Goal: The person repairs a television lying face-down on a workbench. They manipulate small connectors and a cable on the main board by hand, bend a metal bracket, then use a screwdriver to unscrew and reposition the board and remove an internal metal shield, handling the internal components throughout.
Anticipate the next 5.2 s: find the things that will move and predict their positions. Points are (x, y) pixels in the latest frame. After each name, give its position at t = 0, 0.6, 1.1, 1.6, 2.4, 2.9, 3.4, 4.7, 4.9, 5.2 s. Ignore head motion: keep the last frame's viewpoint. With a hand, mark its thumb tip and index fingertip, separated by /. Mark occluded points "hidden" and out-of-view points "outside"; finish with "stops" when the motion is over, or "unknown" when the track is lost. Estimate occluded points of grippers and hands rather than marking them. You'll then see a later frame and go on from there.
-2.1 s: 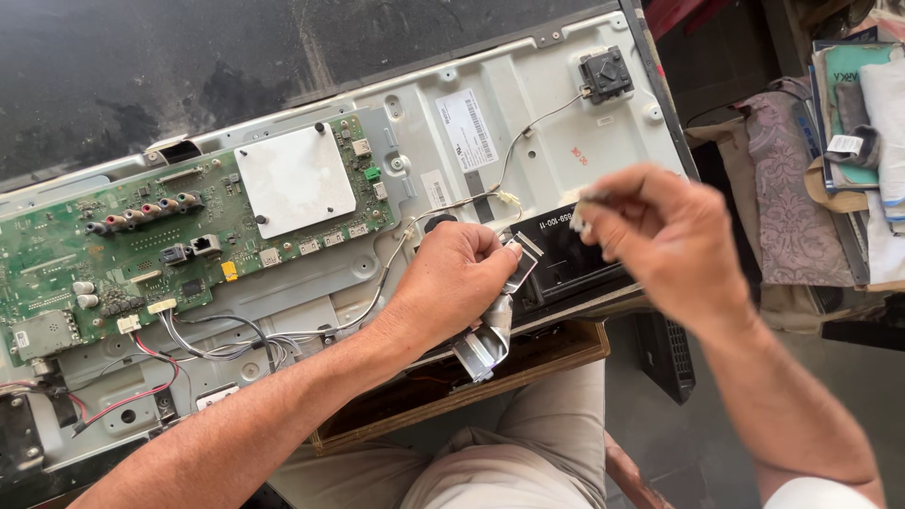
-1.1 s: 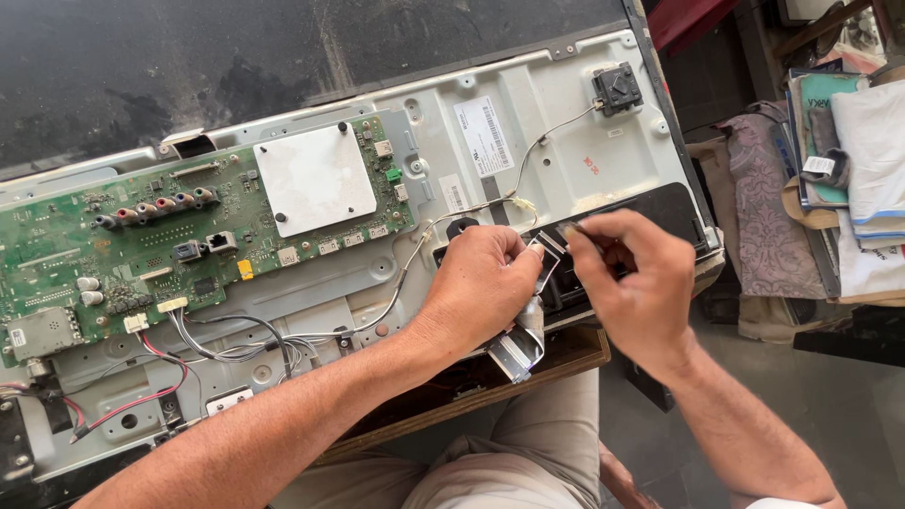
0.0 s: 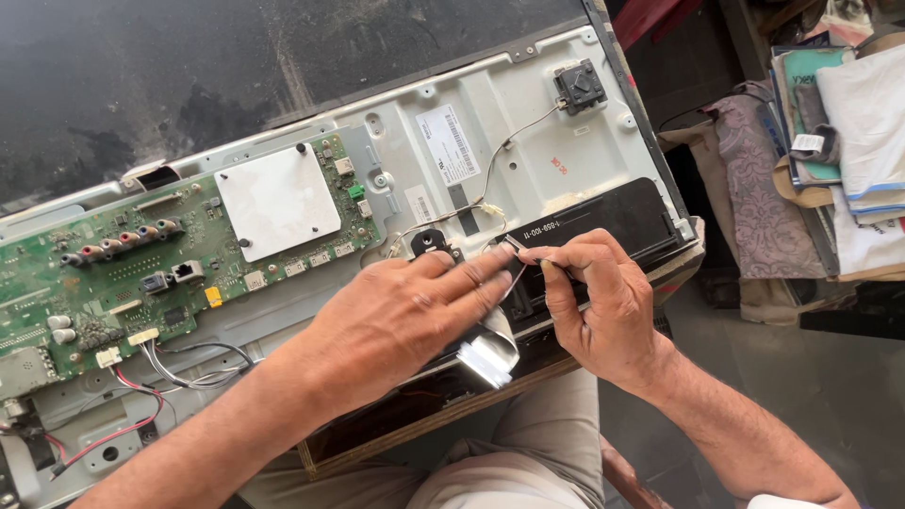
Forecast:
flat ribbon cable with connectors: (496, 324) (597, 291) (597, 231) (449, 265) (464, 267) (470, 282) (436, 294) (419, 280) (412, 284) (405, 293)
small thin scraping blade: (526, 254) (607, 188) (564, 134) (422, 174) (431, 173) (438, 182) (399, 186) (393, 166) (384, 167) (373, 178)
left hand: (449, 314)/(495, 277) (545, 267)/(550, 252) (531, 222)/(538, 201) (396, 257)/(397, 235) (411, 257)/(410, 236) (410, 271)/(406, 256) (376, 283)/(373, 266) (359, 272)/(352, 256) (352, 275)/(344, 259) (341, 281)/(333, 267)
right hand: (544, 261)/(551, 255) (615, 195)/(622, 191) (587, 148)/(584, 130) (438, 182)/(442, 171) (445, 184)/(449, 169) (452, 195)/(459, 180) (417, 196)/(424, 182) (404, 184)/(409, 170) (396, 185)/(400, 168) (390, 188)/(394, 174)

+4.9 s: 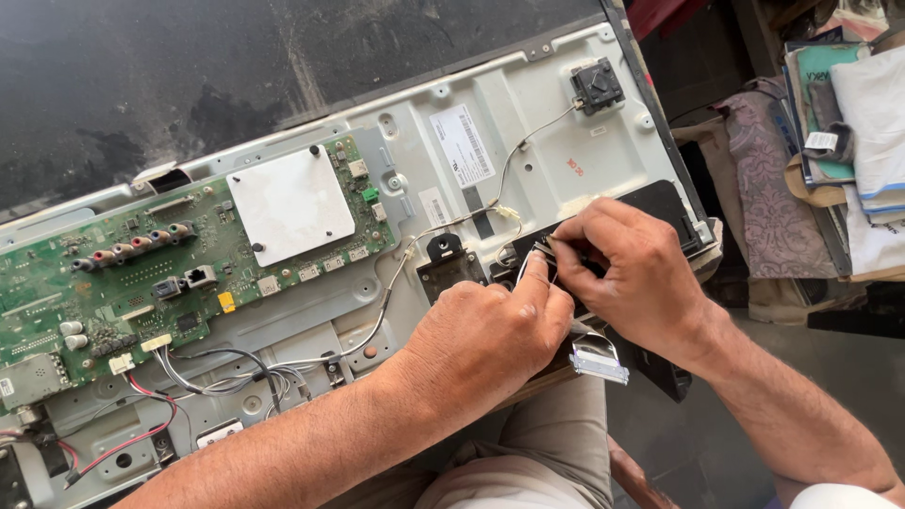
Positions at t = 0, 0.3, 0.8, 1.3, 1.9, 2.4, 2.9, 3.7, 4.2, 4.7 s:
flat ribbon cable with connectors: (581, 328) (581, 335) outside outside outside outside outside stops
small thin scraping blade: (547, 239) (542, 249) (685, 417) (669, 433) (668, 415) (662, 403) (656, 394) (657, 385) (651, 392) (651, 397)
left hand: (529, 320)/(525, 309) (525, 325)/(521, 316) outside outside outside outside/(647, 508) (631, 502)/(641, 498) (631, 507)/(640, 500) (626, 499)/(636, 495) (631, 505)/(635, 501)
right hand: (556, 252)/(561, 241) (555, 256)/(561, 247) (707, 424)/(716, 408) (692, 446)/(698, 433) (686, 422)/(695, 410) (680, 410)/(689, 398) (675, 402)/(684, 390) (674, 397)/(684, 388) (670, 400)/(679, 388) (671, 404)/(680, 392)

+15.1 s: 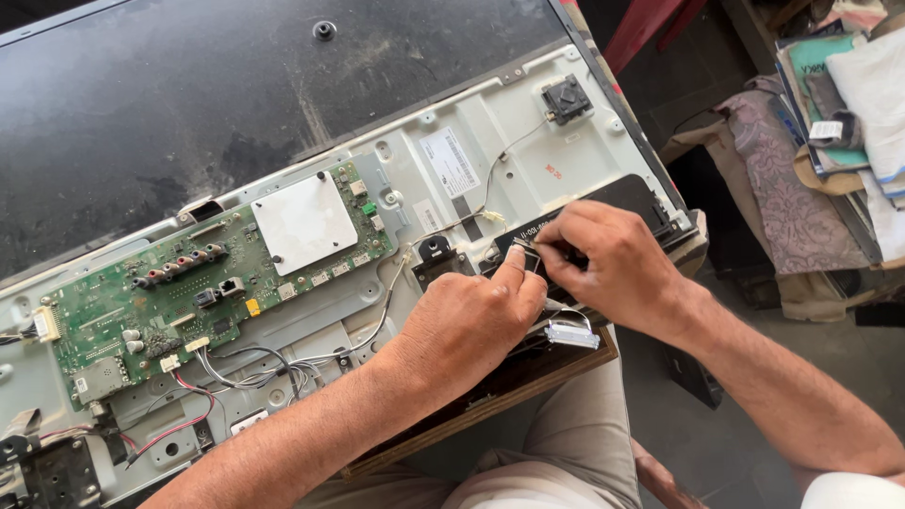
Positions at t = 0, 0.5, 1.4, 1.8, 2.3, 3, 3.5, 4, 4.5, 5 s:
small thin scraping blade: (529, 243) (532, 234) (534, 234) (538, 231) (537, 232) (532, 233) (535, 226) (533, 223) stops
left hand: (506, 306)/(510, 293) (507, 306)/(510, 293) (506, 305)/(510, 292) (508, 304)/(513, 291) (505, 299)/(511, 288) (505, 294)/(510, 281) (503, 295)/(507, 286) (501, 293)/(505, 279) stops
right hand: (544, 249)/(548, 238) (545, 246)/(547, 235) (545, 246)/(549, 234) (549, 244)/(552, 233) (547, 242)/(552, 231) (547, 239)/(552, 228) (548, 238)/(553, 226) (544, 234)/(549, 222) stops

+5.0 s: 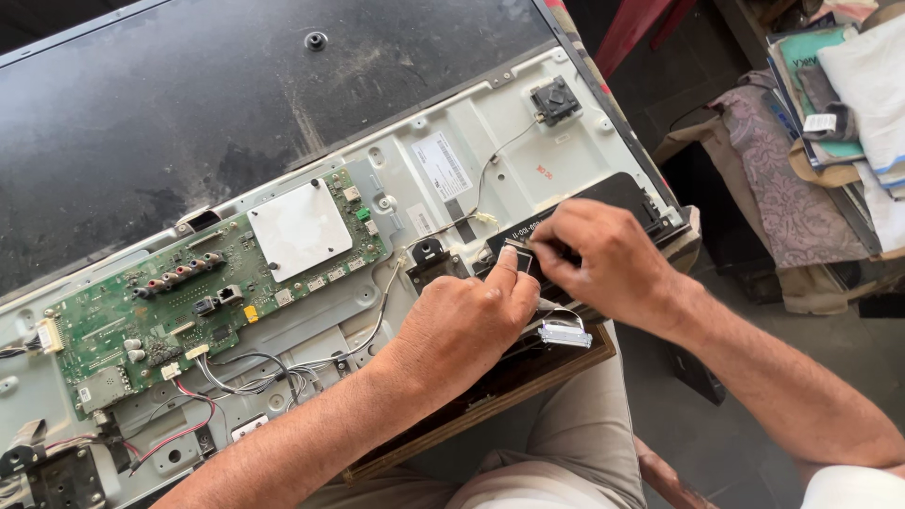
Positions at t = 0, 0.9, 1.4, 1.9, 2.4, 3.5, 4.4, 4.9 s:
small thin scraping blade: (525, 242) (517, 237) (519, 231) (517, 232) (512, 235) (511, 229) (502, 232) (504, 232)
right hand: (540, 248)/(542, 237) (532, 246)/(537, 235) (529, 244)/(534, 232) (528, 242)/(531, 232) (527, 241)/(529, 230) (522, 238)/(527, 228) stops

